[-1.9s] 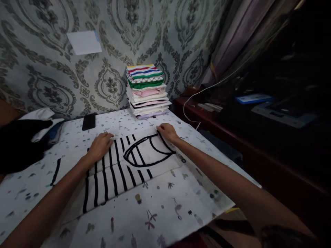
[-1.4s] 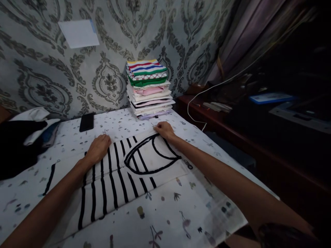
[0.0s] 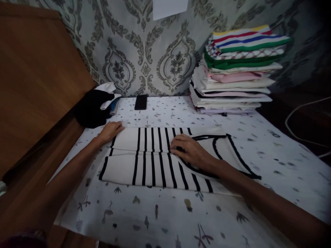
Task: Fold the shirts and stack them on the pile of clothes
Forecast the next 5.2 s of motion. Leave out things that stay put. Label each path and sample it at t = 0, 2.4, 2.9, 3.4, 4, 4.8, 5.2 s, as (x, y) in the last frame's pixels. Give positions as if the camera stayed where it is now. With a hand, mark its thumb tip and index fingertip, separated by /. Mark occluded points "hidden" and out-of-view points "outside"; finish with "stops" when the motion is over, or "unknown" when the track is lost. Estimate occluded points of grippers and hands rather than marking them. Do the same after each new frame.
left hand: (124, 127)/(120, 130) (135, 160)/(139, 143) (135, 160)/(140, 143) (135, 160)/(141, 144) (136, 159)/(140, 144) (140, 153)/(140, 142) (219, 137)/(224, 133)
right hand: (171, 148)/(170, 151) (267, 185)/(275, 197) (273, 182)/(276, 193) (270, 192)/(276, 199) (236, 195)/(232, 164) (236, 134)/(229, 129) (232, 132)/(229, 132)

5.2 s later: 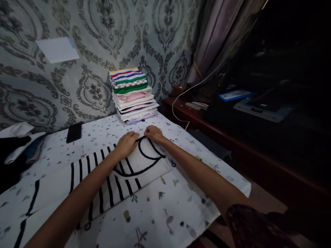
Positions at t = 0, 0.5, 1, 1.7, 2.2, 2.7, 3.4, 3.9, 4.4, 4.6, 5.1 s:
white shirt with black stripes: (101, 178) (107, 179) (101, 176) (103, 178) (98, 180) (103, 178) (104, 181) (83, 189) stops
left hand: (136, 141)/(140, 137) (142, 138)/(142, 131) (146, 144)/(144, 132) (46, 195)/(49, 175) (36, 208)/(42, 189) (135, 132)/(137, 132) (142, 136)/(142, 133) (115, 133)/(116, 129) (83, 158)/(85, 154) (86, 152)/(88, 153) (86, 158)/(89, 155)
right hand: (146, 134)/(145, 134) (147, 131)/(147, 132) (162, 138)/(158, 137) (163, 165)/(165, 164) (145, 169)/(145, 161) (169, 165)/(171, 165) (163, 165)/(168, 166) (118, 171)/(121, 168) (98, 206)/(89, 211) (98, 206)/(91, 213) (89, 210)/(89, 216)

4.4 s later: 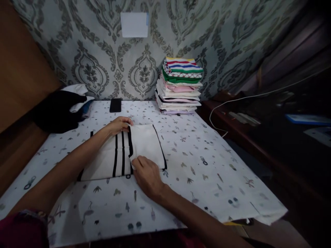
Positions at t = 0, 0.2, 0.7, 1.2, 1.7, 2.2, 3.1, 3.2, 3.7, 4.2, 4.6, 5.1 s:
left hand: (131, 128)/(132, 125) (134, 124)/(133, 125) (129, 128)/(130, 127) (129, 127)/(129, 129) (133, 124)/(133, 123) (156, 133)/(157, 126) (153, 173)/(149, 169) (155, 170)/(152, 170) (157, 170)/(154, 172) (152, 122)/(149, 123) (155, 127)/(151, 124) (154, 120)/(153, 119)
right hand: (140, 166)/(133, 168) (140, 167)/(134, 169) (134, 167)/(133, 171) (133, 171)/(132, 168) (147, 157)/(142, 153) (139, 168)/(140, 153) (170, 181)/(163, 174) (164, 184)/(159, 175) (166, 185)/(168, 174) (133, 174)/(132, 157) (132, 177)/(130, 158) (131, 177)/(129, 159)

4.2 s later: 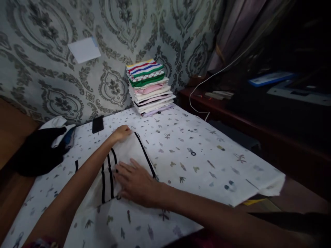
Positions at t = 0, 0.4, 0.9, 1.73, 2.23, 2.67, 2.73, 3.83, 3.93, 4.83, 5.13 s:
white shirt with black stripes: (113, 171) (115, 168) (114, 170) (111, 170) (103, 172) (87, 179) (88, 180) (89, 177) (89, 177) (85, 180) (86, 178)
left hand: (131, 131)/(129, 133) (136, 134)/(132, 133) (133, 129)/(132, 127) (132, 159)/(118, 148) (107, 152)/(111, 147) (62, 163)/(86, 161) (62, 164)/(84, 163) (87, 166)/(86, 156) (86, 161)/(85, 153) (98, 145)/(98, 144) (97, 197)/(101, 189)
right hand: (117, 194)/(114, 176) (118, 198)/(114, 177) (117, 198)/(113, 178) (130, 153)/(131, 149) (104, 155)/(104, 144) (70, 181)/(79, 160) (67, 184)/(79, 163) (77, 223)/(68, 207) (77, 222)/(66, 208) (82, 185)/(77, 184) (96, 160)/(94, 162)

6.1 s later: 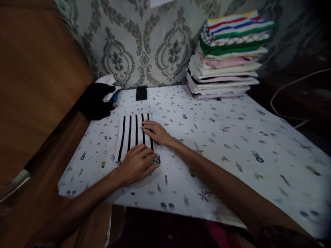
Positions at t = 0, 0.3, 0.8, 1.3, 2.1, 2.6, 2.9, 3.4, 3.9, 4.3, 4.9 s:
white shirt with black stripes: (136, 138) (134, 137) (132, 134) (132, 135) (143, 129) (162, 139) (161, 141) (160, 140) (161, 142) (186, 134) (295, 10)
left hand: (155, 162)/(155, 157) (142, 154)/(141, 139) (143, 158)/(143, 142) (128, 121)/(129, 115) (132, 115)/(130, 116) (137, 137)/(133, 136) (153, 133)/(152, 122) (137, 126)/(133, 122) (143, 127)/(138, 126) (150, 120)/(145, 119) (232, 25)/(229, 24)
right hand: (143, 129)/(139, 129) (130, 129)/(126, 126) (119, 120)/(118, 116) (146, 135)/(147, 125) (163, 135)/(161, 130) (182, 130)/(183, 123) (162, 132)/(160, 123) (178, 132)/(185, 126) (179, 141)/(178, 135) (200, 131)/(194, 126) (307, 17)/(305, 12)

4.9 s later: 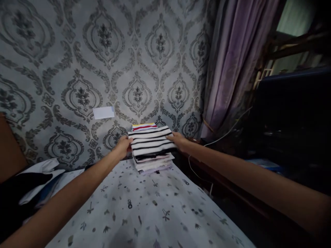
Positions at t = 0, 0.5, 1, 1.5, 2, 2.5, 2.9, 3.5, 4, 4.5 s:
white shirt with black stripes: (151, 141) (148, 125) (148, 126) (150, 132) (147, 131) (145, 131) (141, 132) stops
black shirt: (18, 196) (18, 196) (18, 196) (18, 196) (18, 196) (18, 196) (10, 205) (67, 243) (66, 245) outside
left hand: (135, 138)/(134, 137) (136, 125)/(135, 124) (137, 121)/(135, 116) (148, 129)/(145, 129) (146, 134)/(143, 128) (74, 184)/(76, 174) outside outside outside outside

